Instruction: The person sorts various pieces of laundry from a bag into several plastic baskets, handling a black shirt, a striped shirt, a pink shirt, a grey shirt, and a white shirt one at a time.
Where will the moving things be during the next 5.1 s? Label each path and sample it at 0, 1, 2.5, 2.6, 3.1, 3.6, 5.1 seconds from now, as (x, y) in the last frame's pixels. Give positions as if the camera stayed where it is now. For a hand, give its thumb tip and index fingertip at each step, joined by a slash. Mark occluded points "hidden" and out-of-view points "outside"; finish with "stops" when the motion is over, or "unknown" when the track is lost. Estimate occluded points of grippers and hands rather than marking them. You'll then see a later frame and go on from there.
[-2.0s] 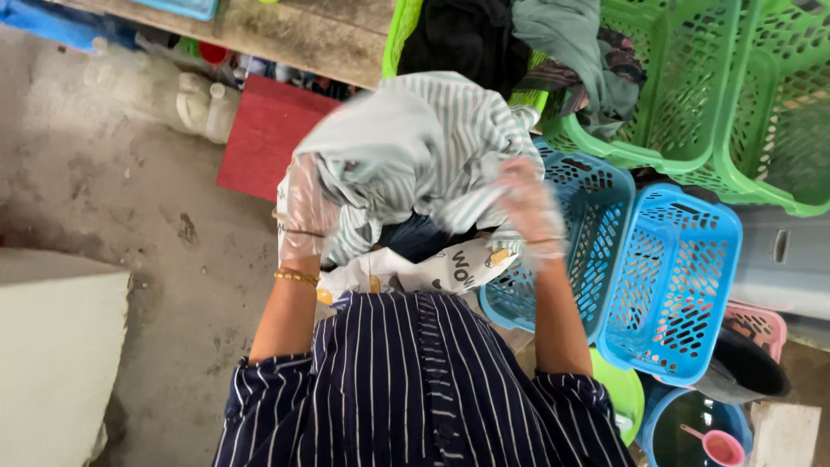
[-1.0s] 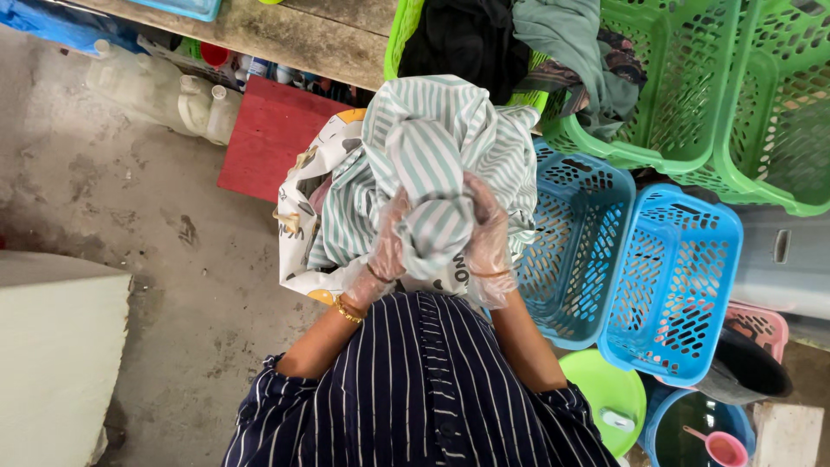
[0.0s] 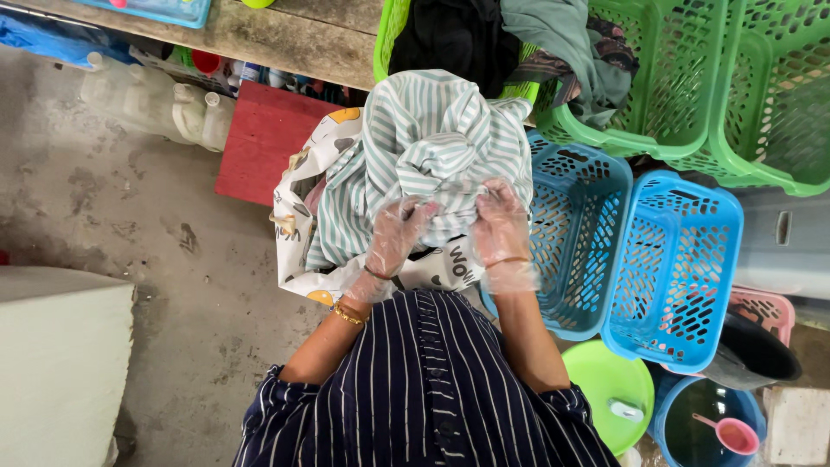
green and white striped shirt: (428, 162) (423, 159) (416, 170) (415, 169) (400, 191) (396, 197) (395, 199)
left hand: (427, 205)/(429, 204) (425, 195)/(412, 184) (380, 202)/(358, 171) (364, 201)/(355, 175) (329, 200)/(336, 200) (304, 192)/(315, 191) (318, 204)/(326, 203)
right hand: (476, 197)/(483, 184) (463, 188)/(471, 175) (395, 185)/(395, 176) (393, 179)/(386, 172) (366, 211)/(372, 195) (376, 182)/(393, 131) (408, 177)/(398, 166)

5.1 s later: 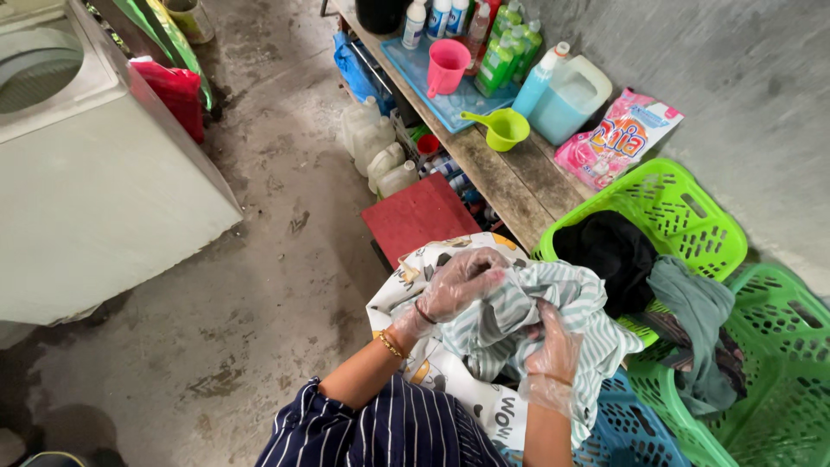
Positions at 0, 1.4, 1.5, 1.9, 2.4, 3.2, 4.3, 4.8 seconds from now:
green and white striped shirt: (534, 318) (550, 329) (548, 326) (535, 335) (545, 319) (598, 347) (612, 420) (612, 420)
pink dotted shirt: hidden hidden hidden hidden hidden (482, 288) (542, 350) (549, 332)
left hand: (504, 275)/(502, 280) (515, 412)/(517, 403) (508, 399)/(506, 394) (498, 377)/(514, 362) (442, 277)/(443, 274) (485, 276)/(491, 266) (510, 399)/(523, 386) (560, 294)/(569, 288)
right hand: (543, 313)/(539, 300) (579, 398)/(586, 387) (569, 398)/(573, 387) (514, 386)/(523, 384) (618, 423)/(622, 415) (658, 429)/(685, 419) (572, 373)/(554, 332) (541, 407)/(521, 377)

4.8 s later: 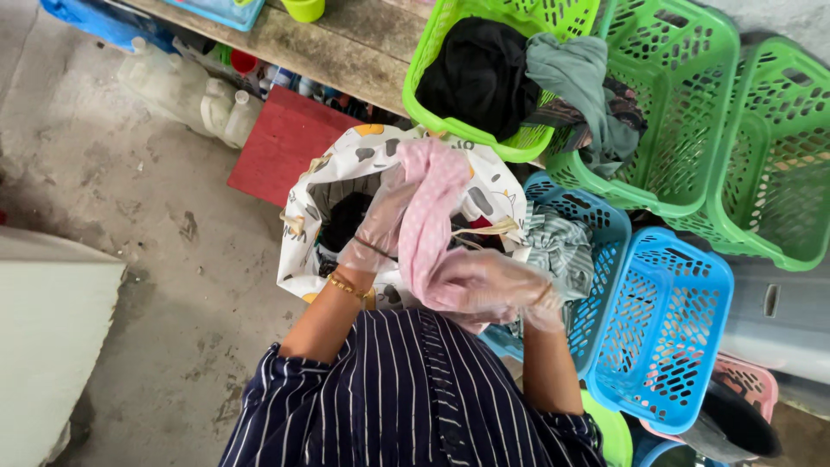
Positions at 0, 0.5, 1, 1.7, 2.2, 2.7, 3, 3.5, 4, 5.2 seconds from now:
pink dotted shirt: (431, 227) (449, 200) (364, 189) (407, 191) (410, 190) (458, 177) (462, 174) (501, 178) (452, 212) (451, 206)
left hand: (425, 176)/(438, 156) (326, 166)/(344, 174) (295, 166)/(299, 166) (306, 179)/(304, 170) (359, 237)/(357, 236) (285, 132)/(301, 120) (409, 147)/(422, 139) (471, 190)/(467, 142) (452, 188)/(462, 173) (484, 163)/(475, 170)
right hand: (462, 301)/(438, 277) (586, 175)/(563, 161) (402, 248)/(401, 237) (518, 161)/(530, 143) (472, 207)/(466, 192) (603, 135)/(592, 129) (532, 160)/(537, 142) (516, 198)/(525, 174) (512, 202)/(507, 195) (522, 187)/(535, 179)

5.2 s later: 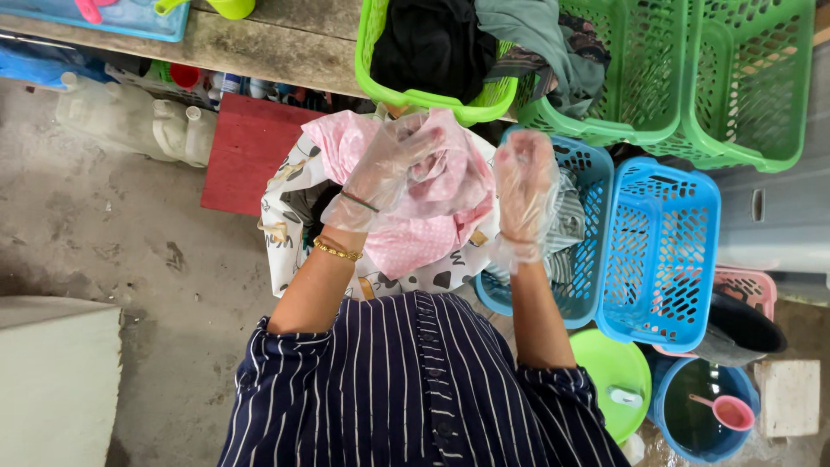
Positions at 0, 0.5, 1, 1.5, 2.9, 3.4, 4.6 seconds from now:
pink dotted shirt: (415, 195) (410, 194) (443, 173) (459, 170) (604, 221) (531, 218) (531, 218)
grey patterned shirt: hidden hidden hidden hidden (404, 209) (416, 180) (379, 170)
left hand: (446, 138)/(438, 147) (459, 133)/(470, 128) (448, 164)/(442, 161) (367, 93)/(372, 101) (382, 217)/(377, 197) (441, 167)/(441, 168) (373, 211)/(371, 204)
right hand: (491, 156)/(502, 144) (450, 167)/(454, 150) (541, 156)/(539, 131) (612, 161)/(607, 152) (568, 221)/(578, 210) (393, 253)/(401, 225) (425, 205)/(429, 159)

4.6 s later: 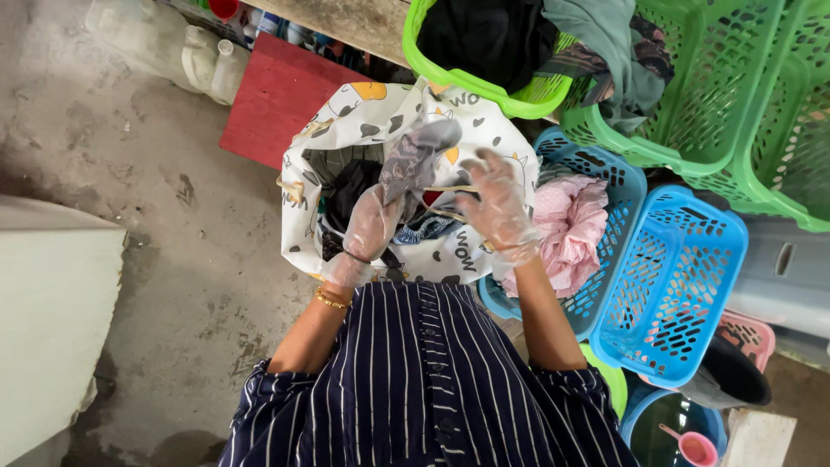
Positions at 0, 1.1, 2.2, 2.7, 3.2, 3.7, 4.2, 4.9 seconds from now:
grey patterned shirt: (415, 158) (601, 120) (709, 45) (710, 23) stops
white shirt: hidden hidden hidden hidden (426, 109) (419, 130) (424, 144) (406, 207)
grey-green garment: (603, 45) (603, 45) (603, 45) outside (688, 23) (644, 87) stops
dark garment with pink pattern: (584, 65) (584, 65) (584, 65) (582, 28) (646, 70) (609, 87) stops
left hand: (400, 199)/(400, 191) (468, 234)/(460, 203) (432, 178)/(440, 173) (406, 184)/(409, 178) (419, 155)/(416, 132) (424, 175)/(415, 175) (410, 191)/(399, 143) (371, 186)/(352, 167)
right hand: (456, 203)/(470, 157) (642, 126)/(681, 89) (772, 29)/outside (568, 64)/outside (718, 100)/(762, 60) (466, 159)/(449, 139) (450, 176)/(461, 151) (475, 215)/(495, 184)

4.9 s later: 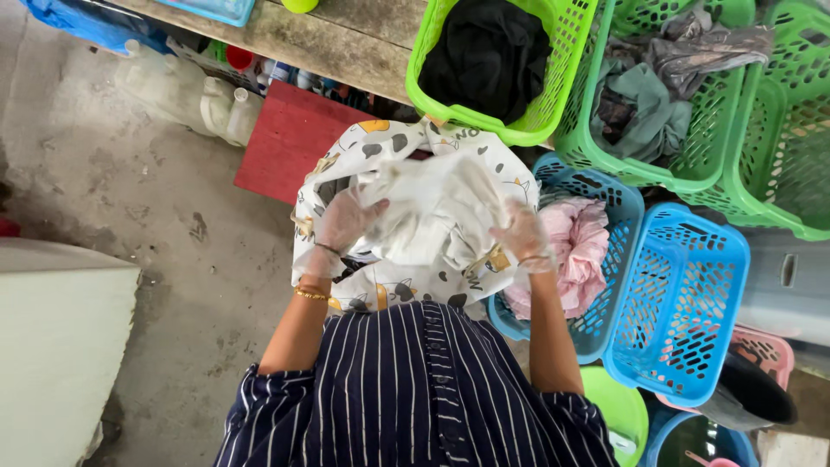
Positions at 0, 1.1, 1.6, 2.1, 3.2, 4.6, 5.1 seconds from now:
white shirt: (431, 210) (419, 232) (422, 248) (426, 247) (440, 226) (555, 203) (446, 216)
mauve and maroon patterned garment: (471, 141) (471, 141) (416, 149) (452, 152) (717, 238) (597, 112) (597, 112)
left hand: (392, 199)/(372, 183) (336, 264)/(334, 245) (418, 188)/(397, 152) (445, 175)/(462, 135) (416, 232)/(414, 191) (298, 208)/(294, 166) (403, 269)/(391, 247)
right hand: (490, 229)/(507, 199) (501, 242)/(506, 235) (451, 251)/(455, 248) (459, 190)/(469, 170) (730, 295)/(740, 280) (786, 252)/(807, 241) (503, 209)/(490, 178)

